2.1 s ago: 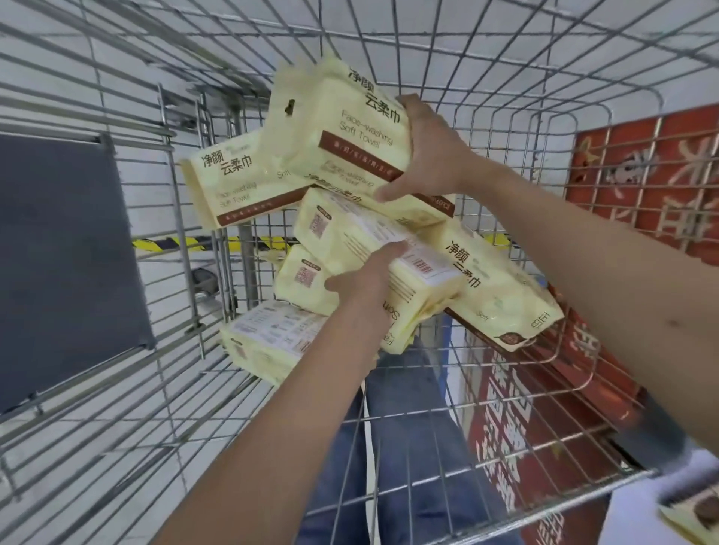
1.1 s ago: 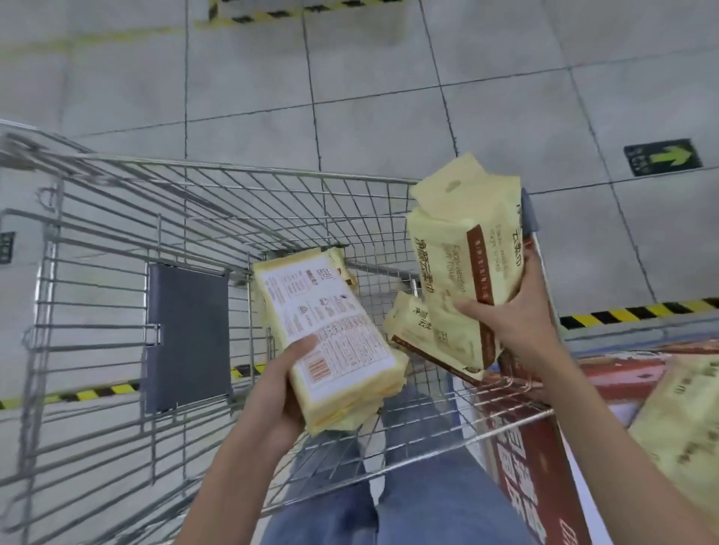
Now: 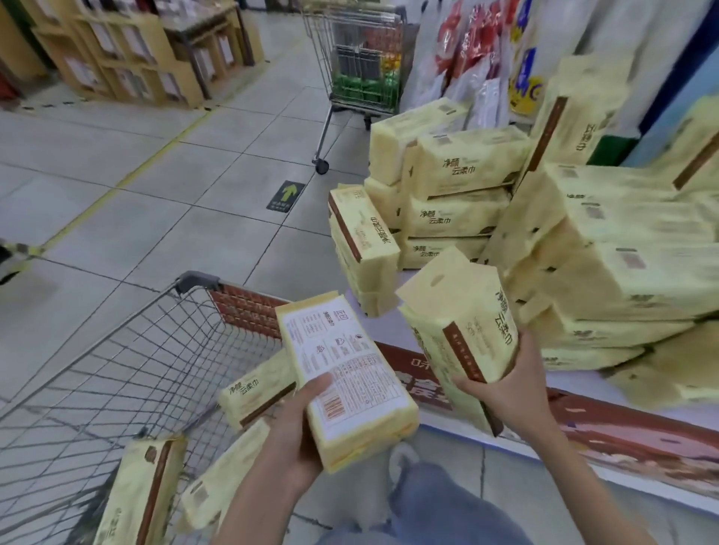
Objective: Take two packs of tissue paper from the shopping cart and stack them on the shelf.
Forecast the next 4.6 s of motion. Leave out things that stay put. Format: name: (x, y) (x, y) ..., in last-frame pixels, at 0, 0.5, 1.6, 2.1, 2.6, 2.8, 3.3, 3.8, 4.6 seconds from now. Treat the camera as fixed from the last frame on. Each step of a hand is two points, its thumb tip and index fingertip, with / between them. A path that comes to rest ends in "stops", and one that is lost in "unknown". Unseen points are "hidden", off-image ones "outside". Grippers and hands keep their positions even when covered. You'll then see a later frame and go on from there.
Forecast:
yellow tissue pack: (463, 331) (452, 212) (446, 279) (448, 270) (457, 249) stops
yellow tissue pack: (346, 376) (369, 325) (368, 311) (366, 314) (370, 319) (377, 305) (419, 281) (464, 197) (457, 237)
left hand: (339, 383)/(349, 370) (368, 325)/(368, 320) (367, 307)/(369, 308) (367, 308)/(364, 311) (372, 304)/(378, 312) (388, 295)/(395, 304) (374, 290)/(351, 303) (416, 176)/(407, 177) (421, 229)/(410, 225)
right hand: (447, 377)/(497, 324) (435, 238)/(478, 202) (432, 297)/(436, 253) (442, 296)/(440, 252) (421, 286)/(429, 268) (406, 317)/(421, 272) (455, 279)/(466, 246) (519, 178)/(514, 179) (488, 231)/(501, 244)

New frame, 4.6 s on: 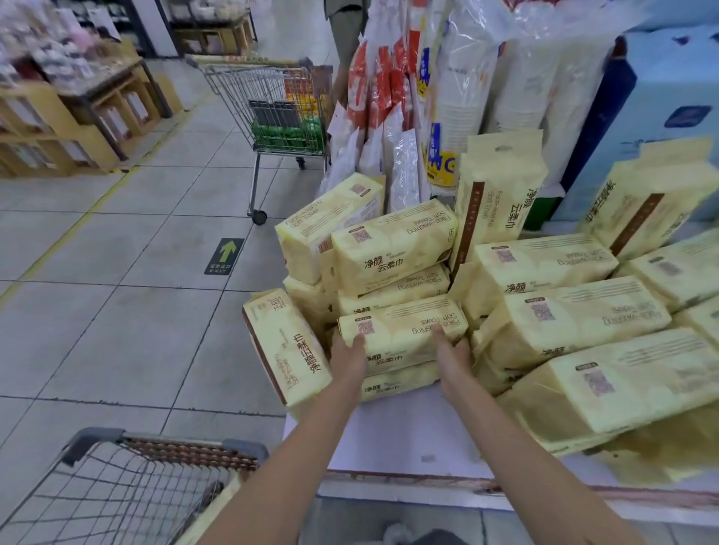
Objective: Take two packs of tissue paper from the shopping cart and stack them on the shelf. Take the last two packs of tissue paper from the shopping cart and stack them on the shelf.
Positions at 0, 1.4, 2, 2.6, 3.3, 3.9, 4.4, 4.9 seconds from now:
yellow tissue pack: (401, 333) hidden hidden hidden hidden hidden hidden (418, 342)
yellow tissue pack: outside outside outside (215, 534) (176, 531) (89, 538) outside outside
left hand: (358, 335)/(347, 326) outside outside outside outside outside outside outside
right hand: (433, 323)/(450, 327) outside outside outside/(201, 529) outside/(163, 517) outside/(85, 493) outside/(107, 519) outside/(395, 527)

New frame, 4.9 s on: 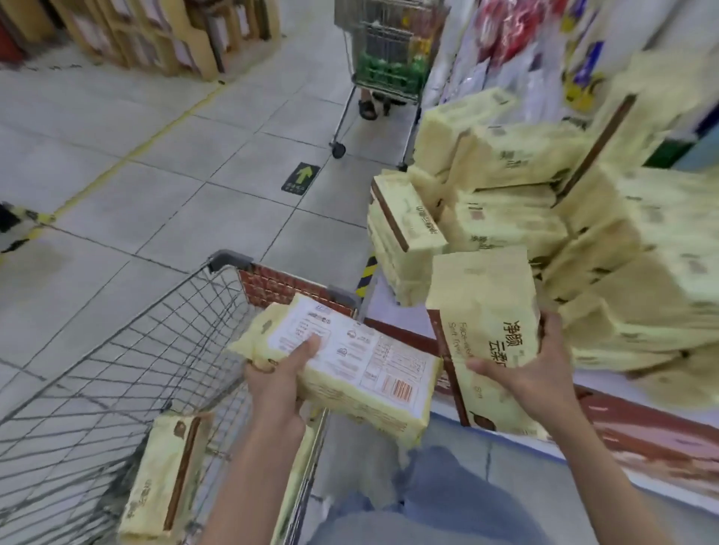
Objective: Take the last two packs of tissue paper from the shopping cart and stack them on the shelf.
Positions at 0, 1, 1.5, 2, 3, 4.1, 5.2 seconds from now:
yellow tissue pack: (491, 339) (526, 194) (523, 188) stops
yellow tissue pack: (346, 369) (471, 254) (470, 255) (474, 255) (499, 287) (496, 293) (496, 299)
left hand: (320, 342)/(277, 335) (460, 230)/(404, 240) (455, 229)/(409, 239) (459, 230)/(406, 247) (449, 274)/(440, 282) (459, 301)/(442, 293) (504, 188)/(476, 154)
right hand: (464, 366)/(515, 305) (511, 228)/(500, 161) (510, 217)/(498, 153) (564, 211)/(565, 190) (543, 278)/(535, 282) (517, 301)/(529, 303) (542, 164)/(569, 150)

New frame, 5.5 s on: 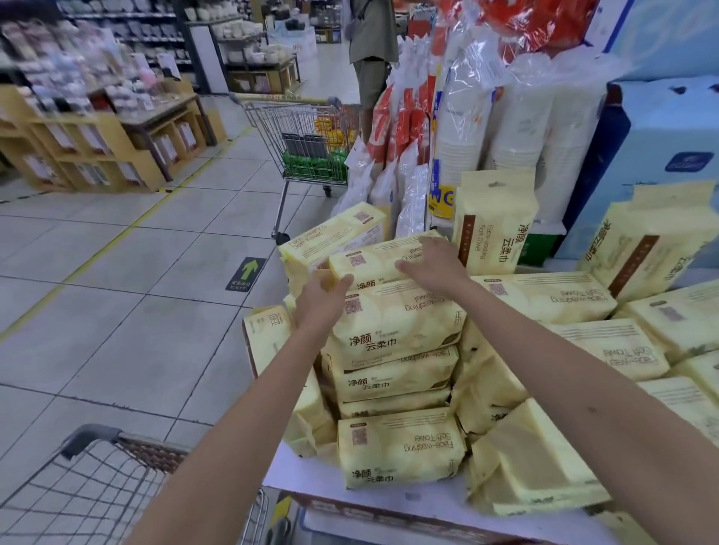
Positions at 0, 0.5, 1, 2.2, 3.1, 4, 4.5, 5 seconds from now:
left hand: (349, 271)/(334, 273) (342, 276)/(343, 290) (312, 322)/(298, 305) outside outside outside outside outside
right hand: (394, 260)/(421, 237) (390, 261)/(418, 237) (353, 321)/(367, 281) outside outside outside outside outside

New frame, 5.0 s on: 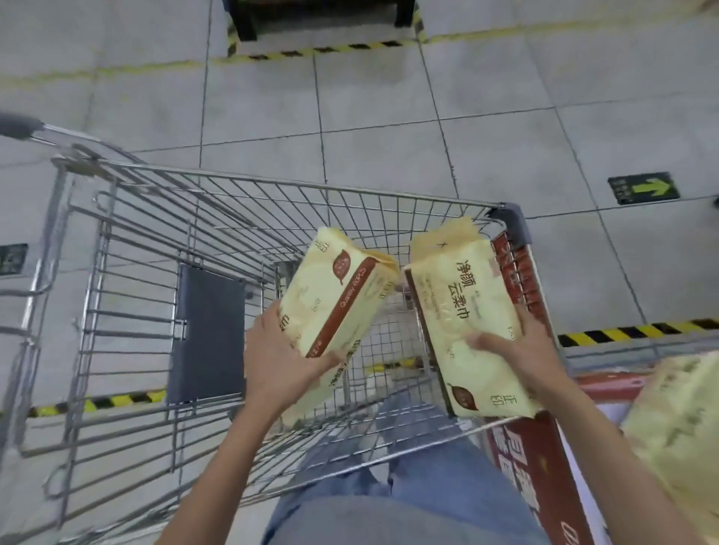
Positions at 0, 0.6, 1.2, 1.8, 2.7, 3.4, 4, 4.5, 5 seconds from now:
yellow tissue pack: (472, 326) outside outside outside outside outside outside stops
yellow tissue pack: (331, 315) (488, 444) outside outside outside outside outside outside outside
left hand: (350, 351)/(287, 302) (467, 516)/(450, 362) outside/(686, 535) outside outside outside outside outside outside
right hand: (462, 344)/(484, 310) outside outside outside outside outside outside outside outside

